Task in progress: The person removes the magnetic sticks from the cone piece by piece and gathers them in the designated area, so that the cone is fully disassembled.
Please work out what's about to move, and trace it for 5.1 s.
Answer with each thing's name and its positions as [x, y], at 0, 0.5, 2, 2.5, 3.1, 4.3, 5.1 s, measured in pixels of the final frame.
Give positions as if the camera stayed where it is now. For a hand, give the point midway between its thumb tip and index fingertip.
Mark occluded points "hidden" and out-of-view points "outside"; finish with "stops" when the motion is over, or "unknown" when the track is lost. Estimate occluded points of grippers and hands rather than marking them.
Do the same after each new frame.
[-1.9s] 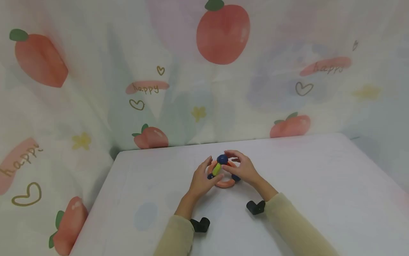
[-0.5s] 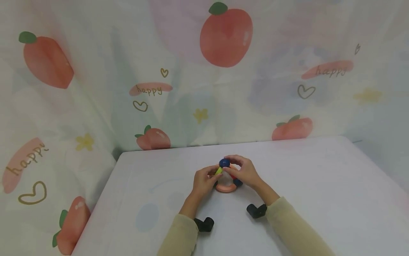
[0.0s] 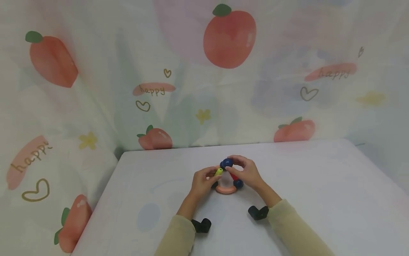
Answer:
blue magnetic ball: [228, 163] [230, 166] [229, 169] [229, 171] [229, 172] [227, 175] [233, 171]
yellow-green magnetic stick: [219, 172] [214, 173] [208, 174] [217, 168] stops
red magnetic stick: [234, 175] [234, 178] [230, 183] [230, 182] [227, 183] [222, 185] [216, 185]
left hand: [227, 171] [222, 172] [219, 178] [236, 177] [237, 181] [232, 184] [226, 185]
right hand: [235, 163] [235, 164] [234, 170] [235, 170] [235, 173] [234, 175] [238, 171]

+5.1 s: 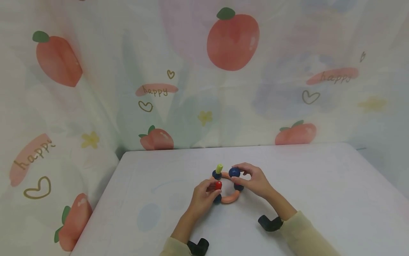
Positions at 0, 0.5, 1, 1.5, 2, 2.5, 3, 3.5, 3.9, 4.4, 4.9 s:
blue magnetic ball: [235, 172] [238, 172] [239, 173] [239, 172] [240, 171] [240, 171] [248, 161] [254, 163] [254, 168] stops
left hand: [228, 186] [224, 184] [223, 184] [221, 179] [244, 180] stops
right hand: [239, 173] [243, 172] [244, 173] [244, 172] [245, 172] [244, 172] [254, 162] [259, 163] [258, 167] stops

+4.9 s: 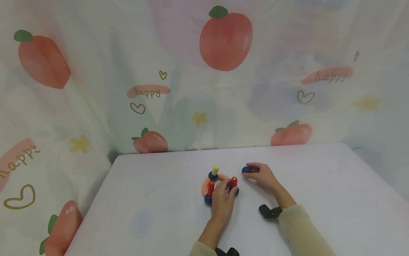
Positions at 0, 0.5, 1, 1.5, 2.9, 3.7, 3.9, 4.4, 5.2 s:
red magnetic stick: [233, 182] [233, 182] [228, 186] [226, 187] [229, 188] [233, 182] [235, 182] [246, 188] [252, 191]
left hand: [243, 182] [244, 185] [239, 192] stops
right hand: [252, 168] [260, 163] [253, 174] [234, 188] [235, 190] [238, 185] [241, 185] [254, 189] [259, 192]

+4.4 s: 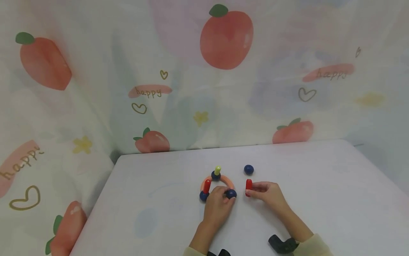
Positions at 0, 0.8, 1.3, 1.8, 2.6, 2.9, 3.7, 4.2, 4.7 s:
yellow-green magnetic stick: [217, 171] [217, 171] [217, 171] [217, 171] [217, 171] [217, 171] [215, 189] stops
orange ring with blue balls: [217, 190] [217, 189] [217, 189] [217, 190] [211, 195] [212, 195] [205, 203] stops
left hand: [240, 191] [239, 192] [239, 191] [239, 193] [227, 205] [229, 199] [223, 188] stops
right hand: [256, 188] [261, 190] [262, 188] [262, 185] [234, 182] [233, 180] [228, 187] [224, 187] [223, 187]

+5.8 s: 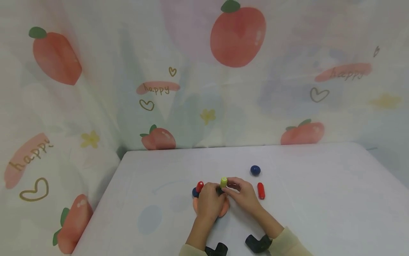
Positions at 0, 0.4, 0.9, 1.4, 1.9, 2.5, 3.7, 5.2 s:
yellow-green magnetic stick: [224, 183] [237, 185] [258, 183] [272, 188] [269, 189] stops
left hand: [230, 189] [231, 189] [231, 190] [231, 190] [231, 190] [231, 190] [203, 189] [205, 189]
right hand: [231, 185] [242, 188] [265, 187] [279, 192] [277, 193] [276, 193] [235, 183] [204, 188]

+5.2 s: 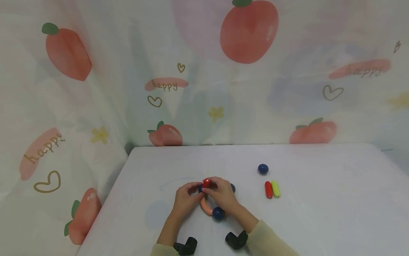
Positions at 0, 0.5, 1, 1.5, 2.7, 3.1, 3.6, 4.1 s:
red magnetic stick: [206, 183] [207, 184] [214, 174] [244, 175] [285, 183] [285, 186] stops
right hand: [210, 186] [211, 186] [217, 177] [247, 178] [292, 188] [294, 191] stops

